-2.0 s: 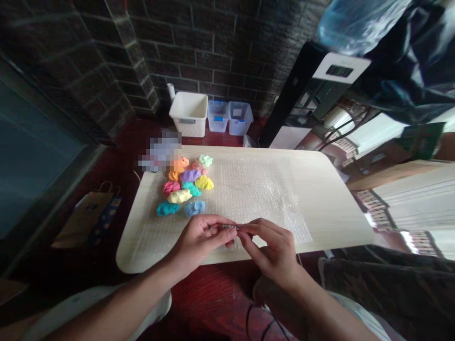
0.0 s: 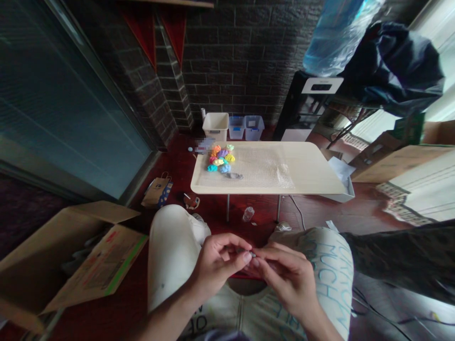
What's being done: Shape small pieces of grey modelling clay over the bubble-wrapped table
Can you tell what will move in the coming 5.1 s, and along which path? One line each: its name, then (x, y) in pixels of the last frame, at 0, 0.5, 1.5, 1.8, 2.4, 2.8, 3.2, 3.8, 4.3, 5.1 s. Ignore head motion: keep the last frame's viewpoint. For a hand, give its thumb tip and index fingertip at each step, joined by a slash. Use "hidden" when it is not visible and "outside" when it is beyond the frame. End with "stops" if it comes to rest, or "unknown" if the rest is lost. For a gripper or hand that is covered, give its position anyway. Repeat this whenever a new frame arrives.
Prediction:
small ridged grey clay stick: (251, 255) (249, 255) (243, 236) (234, 231) (216, 234) (215, 213) hidden hidden hidden (246, 159)
left hand: (252, 254)/(250, 250) (252, 257)/(249, 255) (244, 238)/(243, 233) (234, 228)/(237, 227) (221, 227)/(219, 223) (218, 215)/(215, 211) (237, 169)/(237, 170) (247, 162)/(248, 163) (249, 158)/(249, 158) (249, 158)/(248, 160)
right hand: (255, 261)/(251, 259) (258, 266)/(250, 261) (261, 242)/(261, 233) (260, 233)/(261, 240) (261, 193)/(259, 200) unknown

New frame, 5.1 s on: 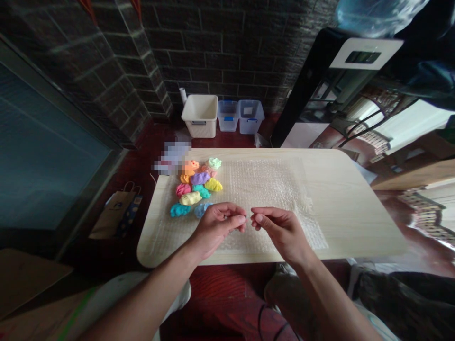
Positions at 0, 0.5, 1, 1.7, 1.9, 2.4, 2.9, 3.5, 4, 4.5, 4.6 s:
small ridged grey clay stick: (242, 217) (239, 219) (242, 221) (244, 225) (244, 225) (243, 225) (245, 225) (248, 224) (238, 208) stops
left hand: (248, 219)/(246, 217) (248, 225)/(244, 219) (249, 227)/(245, 219) (250, 229)/(247, 224) (250, 230)/(246, 225) (249, 229)/(246, 224) (251, 226)/(247, 226) (250, 227)/(248, 223) (239, 207)/(241, 208) stops
right hand: (256, 218)/(253, 212) (253, 221)/(254, 224) (252, 231)/(255, 220) (248, 233)/(251, 227) (249, 233)/(251, 226) (250, 231)/(249, 229) (248, 234)/(248, 228) (252, 229)/(252, 222) (257, 218)/(254, 212) (237, 236)/(227, 224) (237, 236)/(226, 226)

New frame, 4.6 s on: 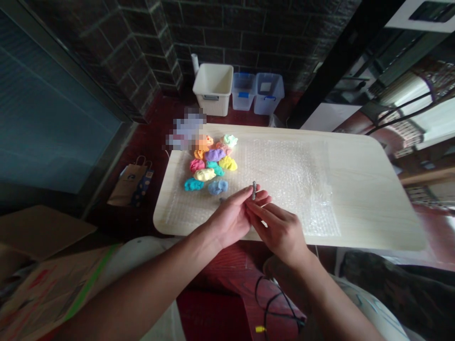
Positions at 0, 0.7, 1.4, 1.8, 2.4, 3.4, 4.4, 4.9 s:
small ridged grey clay stick: (254, 190) (251, 184) (258, 197) (257, 198) stops
left hand: (257, 186)/(258, 189) (256, 186)/(254, 185) (265, 201)/(264, 195) (268, 205)/(267, 198) stops
right hand: (253, 215)/(242, 204) (274, 209)/(278, 198) (273, 205)/(274, 198) (272, 206)/(272, 199) (266, 211)/(269, 205) (270, 205)/(268, 206) (270, 204)/(268, 207) (270, 208)/(268, 204)

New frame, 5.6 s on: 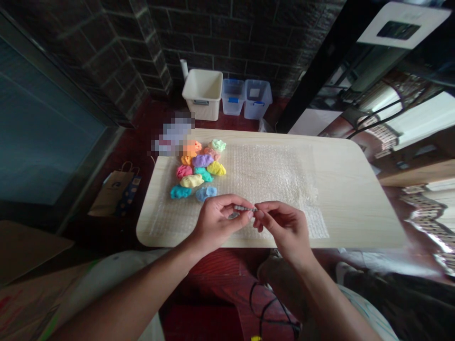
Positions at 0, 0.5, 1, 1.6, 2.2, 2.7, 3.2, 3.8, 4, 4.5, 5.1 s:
left hand: (254, 215)/(254, 209) (255, 215)/(253, 205) (255, 214)/(251, 208) (256, 217)/(253, 209) (254, 214)/(249, 206) (254, 213)/(247, 205) (252, 212)/(246, 203) (253, 213)/(247, 204) stops

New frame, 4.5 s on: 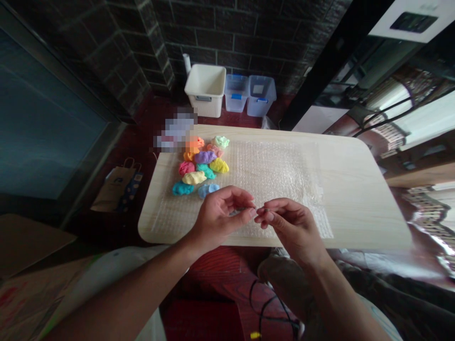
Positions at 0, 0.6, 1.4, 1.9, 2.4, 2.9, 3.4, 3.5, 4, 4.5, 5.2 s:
small ridged grey clay stick: (253, 208) (255, 211) (256, 213) (256, 212) (257, 214) (263, 209) (262, 209) (262, 209) (257, 213) stops
left hand: (258, 212)/(251, 203) (259, 216)/(253, 206) (260, 217)/(254, 205) (259, 217)/(254, 205) (261, 219)/(254, 204) (256, 215)/(254, 203) (256, 214)/(256, 206) (257, 216)/(255, 205) (260, 219)/(258, 210) stops
right hand: (266, 215)/(267, 208) (260, 219)/(263, 214) (261, 218)/(261, 215) (260, 219)/(260, 216) (260, 223)/(260, 214) (271, 216)/(272, 208) (272, 215)/(272, 208) (272, 214)/(272, 208) (267, 219)/(267, 210) (263, 221)/(265, 211) (259, 221)/(262, 213)

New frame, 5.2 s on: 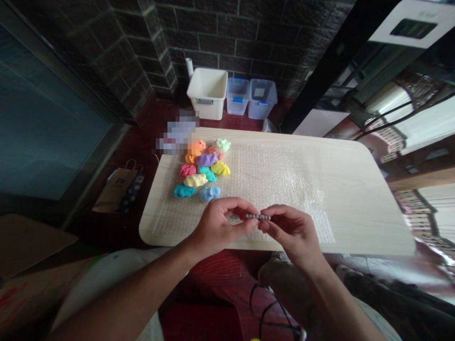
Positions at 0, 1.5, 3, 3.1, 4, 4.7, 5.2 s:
small ridged grey clay stick: (258, 217) (255, 215) (264, 210) (271, 205) (250, 218) stops
left hand: (258, 222)/(258, 216) (256, 219)/(257, 213) (250, 212)/(250, 201) (242, 203)/(242, 194) (255, 222)/(255, 218) stops
right hand: (260, 225)/(263, 216) (264, 224)/(266, 219) (269, 216)/(272, 210) (275, 211)/(278, 207) (256, 226)/(256, 220) stops

